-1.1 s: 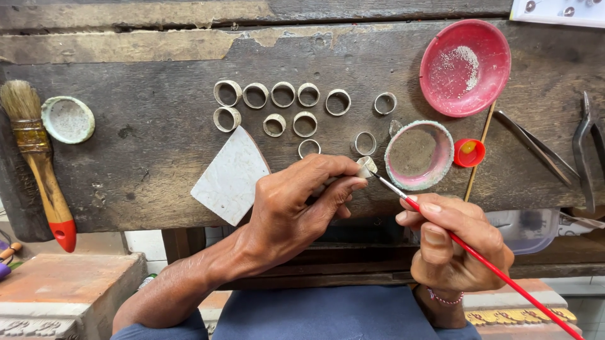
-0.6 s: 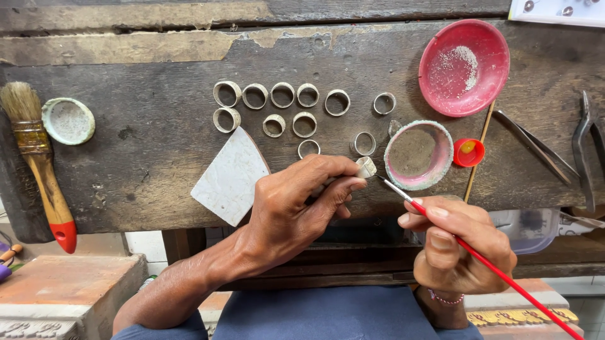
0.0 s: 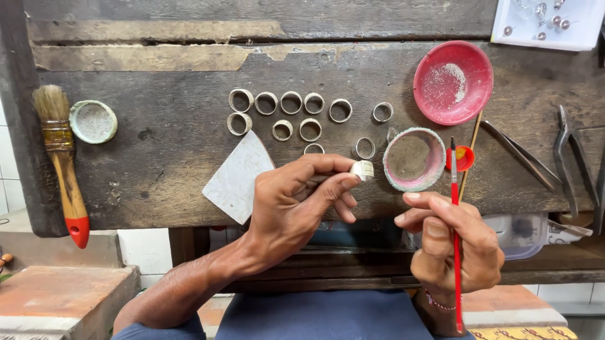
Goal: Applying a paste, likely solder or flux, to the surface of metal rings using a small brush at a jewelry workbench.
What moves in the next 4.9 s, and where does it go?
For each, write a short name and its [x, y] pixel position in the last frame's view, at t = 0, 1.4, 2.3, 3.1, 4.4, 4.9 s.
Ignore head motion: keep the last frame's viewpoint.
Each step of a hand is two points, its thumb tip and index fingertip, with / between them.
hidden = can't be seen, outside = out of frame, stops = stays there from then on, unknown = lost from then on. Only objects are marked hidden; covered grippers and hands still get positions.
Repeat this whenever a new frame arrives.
wide patterned silver ring: [363, 171] [384, 206] [390, 191] [387, 190] [376, 178] [376, 177]
thin red-handled paintbrush: [457, 236] [434, 237] [438, 223] [436, 221] [443, 221] [475, 237]
left hand: [351, 181]/[355, 171] [368, 204]/[374, 213] [373, 215]/[373, 200] [371, 209]/[376, 197] [366, 197]/[370, 190] [367, 195]/[370, 191]
right hand: [437, 216]/[438, 208] [394, 230]/[410, 229] [395, 208]/[420, 209] [396, 210]/[416, 210] [423, 209]/[427, 207] [473, 232]/[465, 201]

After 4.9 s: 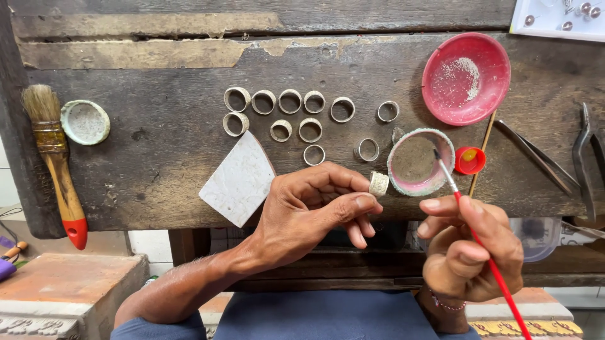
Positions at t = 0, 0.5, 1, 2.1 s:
wide patterned silver ring: [378, 183] [380, 180] [377, 176] [376, 170]
thin red-handled paintbrush: [483, 249] [529, 247] [506, 223] [503, 252]
left hand: [368, 203]/[372, 197] [370, 199]/[372, 190] [369, 197]/[368, 185] [369, 193]/[369, 182]
right hand: [481, 244]/[473, 210] [483, 209]/[485, 195] [460, 190]/[461, 186] [465, 223]/[468, 214]

